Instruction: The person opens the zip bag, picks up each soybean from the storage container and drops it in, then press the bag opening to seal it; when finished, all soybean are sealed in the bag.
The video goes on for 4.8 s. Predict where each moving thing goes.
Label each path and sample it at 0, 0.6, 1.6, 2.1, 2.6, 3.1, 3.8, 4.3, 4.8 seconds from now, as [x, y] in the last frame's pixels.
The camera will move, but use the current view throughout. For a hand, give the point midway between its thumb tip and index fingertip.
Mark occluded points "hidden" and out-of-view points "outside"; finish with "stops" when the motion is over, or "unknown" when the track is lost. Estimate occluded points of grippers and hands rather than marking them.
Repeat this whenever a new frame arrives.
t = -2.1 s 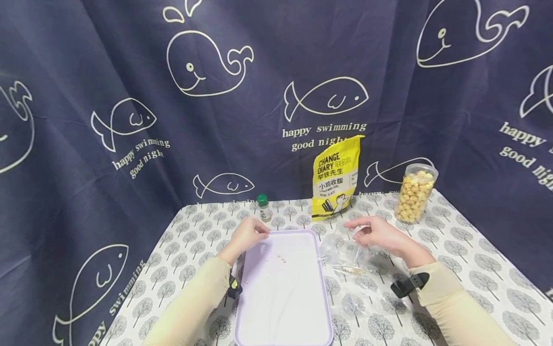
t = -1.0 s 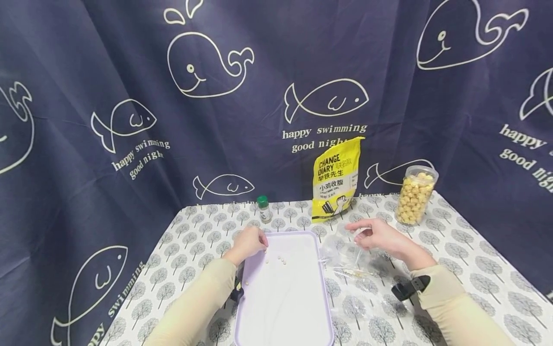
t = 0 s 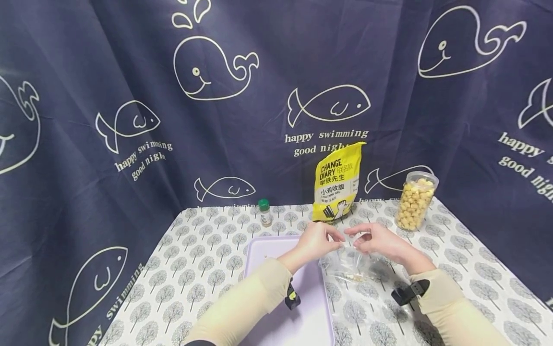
soybean: hidden hidden [277, 251] [337, 238] hidden hidden hidden hidden hidden
soybean: [267, 266] [267, 266] [267, 266] [267, 266] [267, 266] [267, 266] [270, 266] [305, 239] [341, 241]
left hand: [348, 243] [294, 235] [284, 248] [342, 239] [338, 232] [285, 241] [275, 267] [310, 242] [346, 243]

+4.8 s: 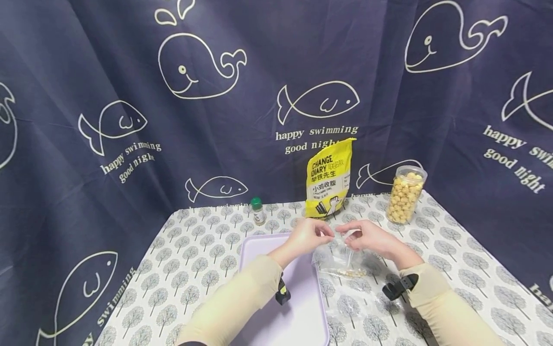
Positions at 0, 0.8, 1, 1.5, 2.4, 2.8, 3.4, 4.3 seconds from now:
soybean: [276, 261] [276, 261] [275, 260] [279, 244] [332, 235] hidden hidden hidden
soybean: [279, 264] [279, 264] [279, 264] [279, 264] [279, 264] [279, 264] [279, 262] [334, 234]
left hand: [339, 239] [286, 253] [281, 259] [287, 247] [335, 235] [298, 242] [283, 262] [338, 236]

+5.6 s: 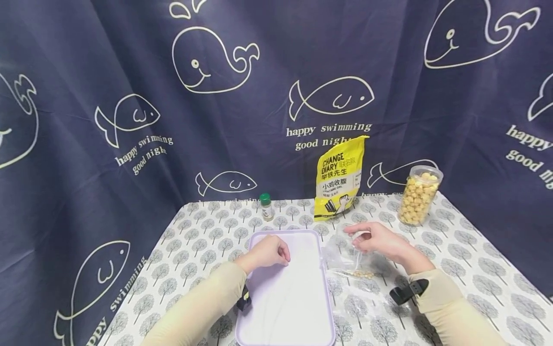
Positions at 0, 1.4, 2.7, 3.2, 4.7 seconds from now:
soybean: hidden hidden [293, 248] [346, 239] hidden
left hand: [293, 264] [305, 233] [298, 249] [352, 239] [332, 231]
right hand: [356, 240] [356, 239] [356, 239] [357, 239] [379, 220]

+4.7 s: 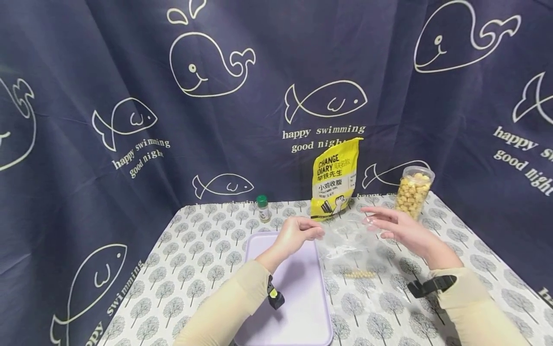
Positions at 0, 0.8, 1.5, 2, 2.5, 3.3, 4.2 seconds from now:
left hand: [329, 231] [326, 229] [324, 228] [371, 219] [372, 223] [348, 228] [328, 230]
right hand: [374, 219] [380, 225] [384, 224] [379, 219] [377, 219] [383, 220] [387, 223]

